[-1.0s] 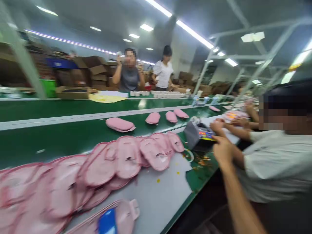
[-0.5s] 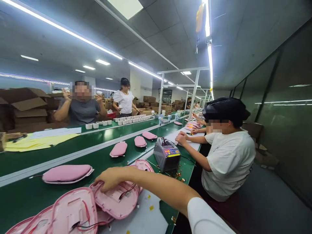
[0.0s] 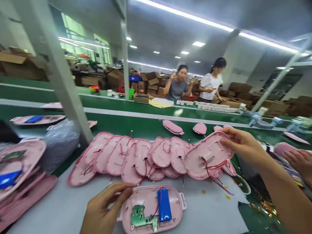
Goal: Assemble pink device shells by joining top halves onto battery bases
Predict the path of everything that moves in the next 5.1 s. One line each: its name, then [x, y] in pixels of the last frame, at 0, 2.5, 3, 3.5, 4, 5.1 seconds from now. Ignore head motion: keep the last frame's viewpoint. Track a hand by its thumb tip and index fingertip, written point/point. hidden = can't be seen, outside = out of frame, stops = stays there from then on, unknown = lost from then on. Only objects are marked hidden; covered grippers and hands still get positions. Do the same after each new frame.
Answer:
pink top shell with wires: [209, 156] hidden [157, 182] [158, 180] [157, 183] [147, 212]
small piece of yellow tape: hidden hidden [147, 189] [142, 185] hidden hidden

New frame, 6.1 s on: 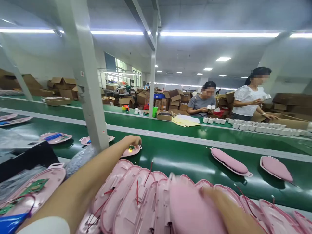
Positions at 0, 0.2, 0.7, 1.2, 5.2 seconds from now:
pink top shell with wires: [193, 209] [178, 143] [191, 152] stops
pink base with blue battery: [191, 215] [178, 147] [192, 158] stops
pink top shell with wires: [232, 198] [232, 198] [240, 232] outside outside
pink base with blue battery: [130, 151] [131, 146] [142, 196] outside outside
left hand: [144, 146]/[142, 144] [144, 138]/[145, 136] unknown
right hand: [193, 195]/[191, 169] [179, 155]/[185, 145] [220, 188]/[211, 177] outside/[308, 230] outside

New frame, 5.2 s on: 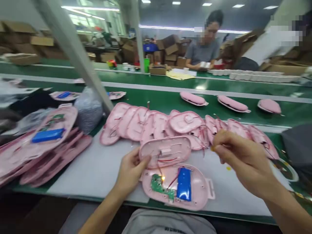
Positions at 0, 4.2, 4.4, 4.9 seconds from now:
pink top shell with wires: [165, 151] [171, 104] stops
pink top shell with wires: [186, 122] [186, 122] [186, 122] [191, 116]
pink base with blue battery: [116, 96] [186, 179] stops
left hand: [144, 160]/[142, 158] [143, 191]/[158, 187] [159, 181]/[168, 170] [161, 162]/[164, 163]
right hand: [221, 148]/[221, 154] [159, 163]/[143, 163] [180, 113]/[172, 107] [202, 111]/[203, 111]

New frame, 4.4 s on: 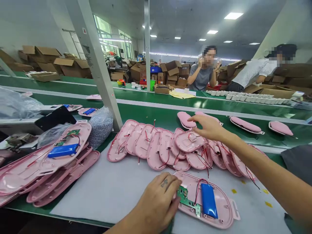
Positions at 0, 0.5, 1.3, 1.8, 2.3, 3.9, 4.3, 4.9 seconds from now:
pink top shell with wires: [190, 140] [207, 134] [221, 173] [214, 174] [198, 175] hidden hidden hidden
pink base with blue battery: [202, 199] [203, 197] [205, 189] stops
left hand: [177, 197]/[186, 185] [179, 177]/[181, 178] [191, 182]/[195, 185] [188, 175]/[179, 162] [194, 182]/[185, 166] unknown
right hand: [195, 130]/[188, 124] [217, 130]/[217, 130] [199, 179]/[202, 171] [192, 179]/[197, 160] [192, 171]/[193, 161] outside outside [293, 178]/[291, 185]

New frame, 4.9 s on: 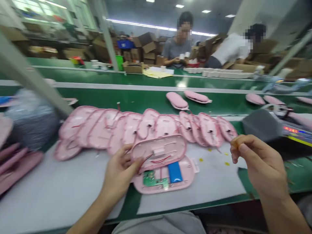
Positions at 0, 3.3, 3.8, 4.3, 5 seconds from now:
pink base with blue battery: [70, 101] [118, 119] [141, 183] [144, 188] [149, 195]
pink top shell with wires: [166, 126] [166, 126] [166, 126] [166, 141] [135, 168]

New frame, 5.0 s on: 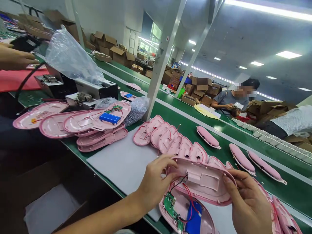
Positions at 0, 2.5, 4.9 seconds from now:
pink top shell with wires: [201, 180] [194, 172] hidden
left hand: [180, 173]/[178, 168] [186, 171]/[184, 164] unknown
right hand: [224, 175]/[225, 171] [245, 193]/[244, 198] outside/[295, 232]

